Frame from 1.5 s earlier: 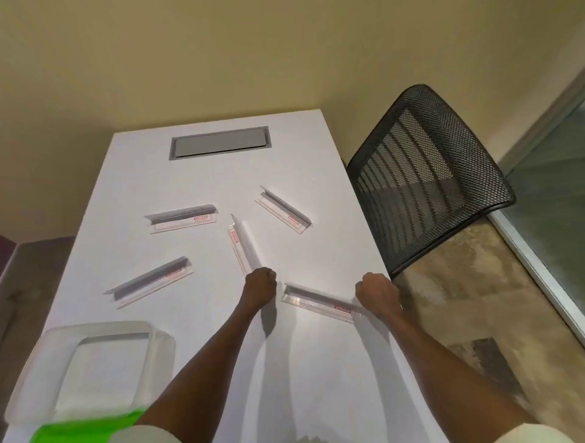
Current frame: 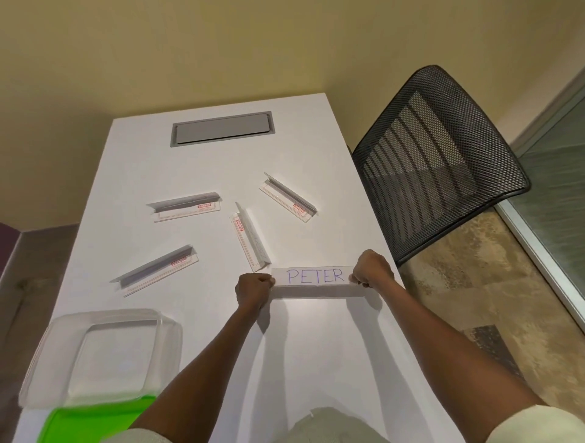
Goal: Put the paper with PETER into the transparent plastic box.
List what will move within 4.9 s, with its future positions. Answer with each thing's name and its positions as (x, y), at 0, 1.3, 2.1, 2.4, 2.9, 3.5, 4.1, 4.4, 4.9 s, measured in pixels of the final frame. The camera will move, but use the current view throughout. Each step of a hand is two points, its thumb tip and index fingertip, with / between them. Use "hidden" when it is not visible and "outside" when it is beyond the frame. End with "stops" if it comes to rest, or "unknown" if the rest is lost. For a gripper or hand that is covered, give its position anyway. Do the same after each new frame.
PETER name card: (314, 277) (297, 281) (297, 280) (297, 280) (299, 285) (268, 295) (175, 319) (124, 338) (83, 356)
left hand: (273, 282)/(271, 289) (256, 298)/(258, 297) (263, 305)/(263, 282) (257, 297)/(258, 293) (255, 291)/(260, 292) (222, 300)/(226, 294) (122, 322)/(131, 305) (68, 336)/(81, 319) (24, 352)/(41, 338)
right hand: (357, 282)/(359, 277) (350, 287)/(343, 289) (344, 288)/(334, 271) (341, 285)/(330, 266) (349, 289)/(338, 281) (327, 298)/(319, 289) (234, 307)/(233, 300) (177, 321)/(184, 315) (132, 346)/(142, 335)

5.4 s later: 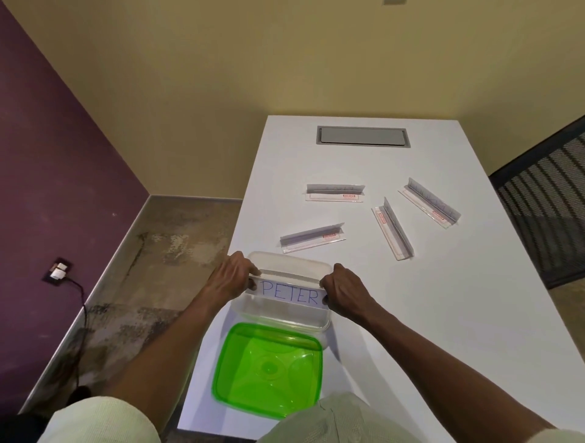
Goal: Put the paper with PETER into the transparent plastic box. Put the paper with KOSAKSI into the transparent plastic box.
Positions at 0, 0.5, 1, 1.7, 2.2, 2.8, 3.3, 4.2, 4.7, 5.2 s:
PETER name card: (289, 291) (286, 304) (286, 311) (285, 312) (281, 309) stops
left hand: (256, 282)/(258, 269) (253, 298)/(256, 285) (248, 294)/(254, 291) (232, 318)/(244, 307) (280, 263)/(274, 266) (348, 236)/(346, 242) (374, 226)/(373, 233) (380, 191)/(379, 187) (394, 195)/(399, 190) (388, 197)/(384, 200)
right hand: (331, 298)/(332, 291) (334, 314)/(330, 310) (330, 311)/(327, 311) (324, 312)/(321, 311) (318, 279)/(325, 285) (395, 260)/(399, 266) (433, 257)/(445, 260) (418, 255)/(421, 258) (418, 251)/(416, 255) (420, 250)/(417, 253)

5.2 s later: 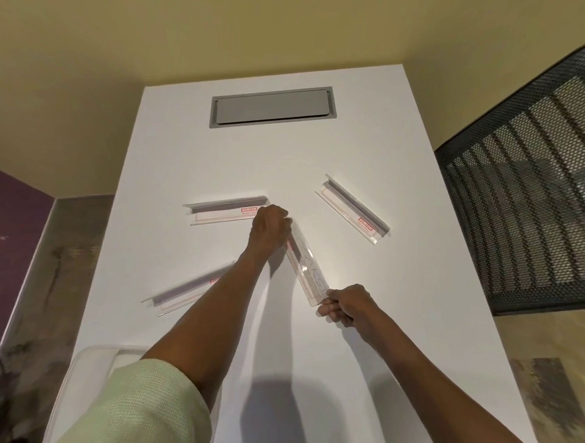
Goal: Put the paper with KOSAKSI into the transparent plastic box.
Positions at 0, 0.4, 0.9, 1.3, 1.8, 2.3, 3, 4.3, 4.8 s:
KOSAKSI name card: (306, 263) (304, 251) (312, 256) (314, 263) (309, 267) (309, 267) (308, 267) (259, 332) (196, 372)
left hand: (287, 218)/(286, 220) (261, 224)/(258, 236) (265, 261)/(262, 260) (265, 275)/(256, 286) (261, 283)/(254, 295) (255, 281)/(254, 262) (264, 271)/(268, 258) (181, 341)/(192, 320) (101, 390)/(125, 367)
right hand: (331, 294)/(327, 300) (342, 279)/(340, 292) (368, 265)/(373, 275) (372, 270)/(369, 278) (366, 275)/(366, 282) (362, 266)/(358, 252) (353, 267)/(348, 249) (319, 336)/(312, 312) (254, 387)/(251, 365)

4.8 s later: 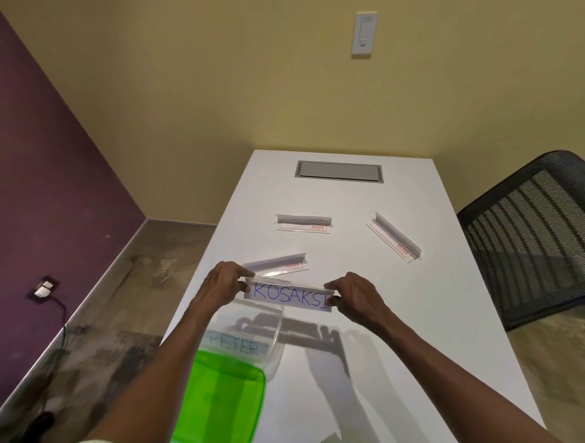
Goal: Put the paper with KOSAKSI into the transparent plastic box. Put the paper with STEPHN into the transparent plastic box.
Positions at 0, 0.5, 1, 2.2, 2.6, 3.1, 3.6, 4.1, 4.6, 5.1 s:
KOSAKSI name card: (289, 295) (248, 298) (236, 304) (237, 310) (238, 311) (245, 309) stops
left hand: (237, 285)/(251, 277) (205, 290)/(213, 277) (198, 291)/(206, 283) (195, 316)/(198, 308) (197, 320)/(199, 312) (217, 297)/(209, 297) (251, 259)/(250, 269) (274, 255)/(273, 267) (258, 249)/(254, 255) (246, 256)/(245, 254)
right hand: (332, 298)/(331, 286) (288, 300)/(289, 295) (278, 326)/(279, 316) (277, 323)/(273, 323) (275, 317)/(274, 322) (267, 310)/(265, 308) (307, 299)/(313, 294) (344, 282)/(350, 282) (334, 255)/(341, 257) (320, 248)/(321, 253)

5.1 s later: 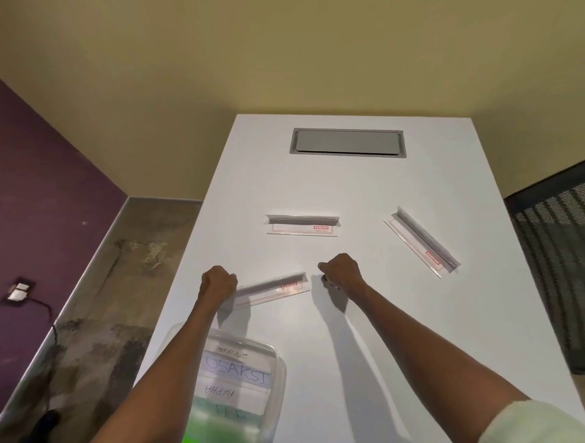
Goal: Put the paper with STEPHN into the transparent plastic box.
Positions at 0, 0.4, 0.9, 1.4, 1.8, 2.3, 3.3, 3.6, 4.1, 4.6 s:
STEPHN name card: (269, 290) (268, 289) (273, 287) (311, 257) (339, 265) (348, 279) stops
left hand: (227, 283)/(226, 277) (223, 289)/(221, 291) (227, 287)/(226, 285) (270, 265)/(273, 263) (296, 270)/(300, 268) (305, 280)/(310, 278) (294, 275)/(303, 277) (300, 288)/(305, 266) (301, 284)/(305, 279) (299, 287)/(304, 286)
right hand: (324, 269)/(326, 277) (307, 269)/(308, 277) (314, 277)/(316, 276) (364, 266)/(367, 267) (387, 278)/(385, 274) (391, 296)/(388, 293) (395, 297)/(399, 284) (395, 294)/(391, 271) (392, 292)/(388, 273) (397, 295)/(387, 280)

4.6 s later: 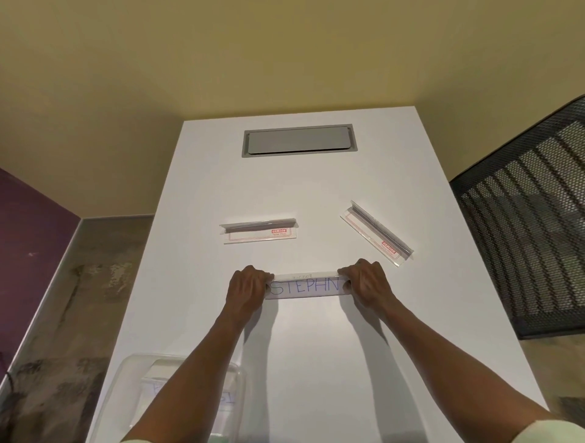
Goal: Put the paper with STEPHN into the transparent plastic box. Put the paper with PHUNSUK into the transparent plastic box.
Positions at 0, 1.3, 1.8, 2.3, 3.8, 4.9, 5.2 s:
STEPHN name card: (307, 285) (246, 328) (186, 366) (175, 400) (186, 423) (196, 415) (196, 415)
left hand: (258, 297)/(263, 295) (159, 333)/(188, 312) (86, 388)/(118, 365) (92, 408)/(115, 391) outside (189, 380)/(186, 365) (245, 355)/(242, 334)
right hand: (357, 290)/(346, 277) (304, 339)/(300, 319) (234, 387)/(233, 361) (217, 433)/(219, 405) (218, 426)/(219, 422) (257, 393)/(268, 415) (326, 375)/(340, 391)

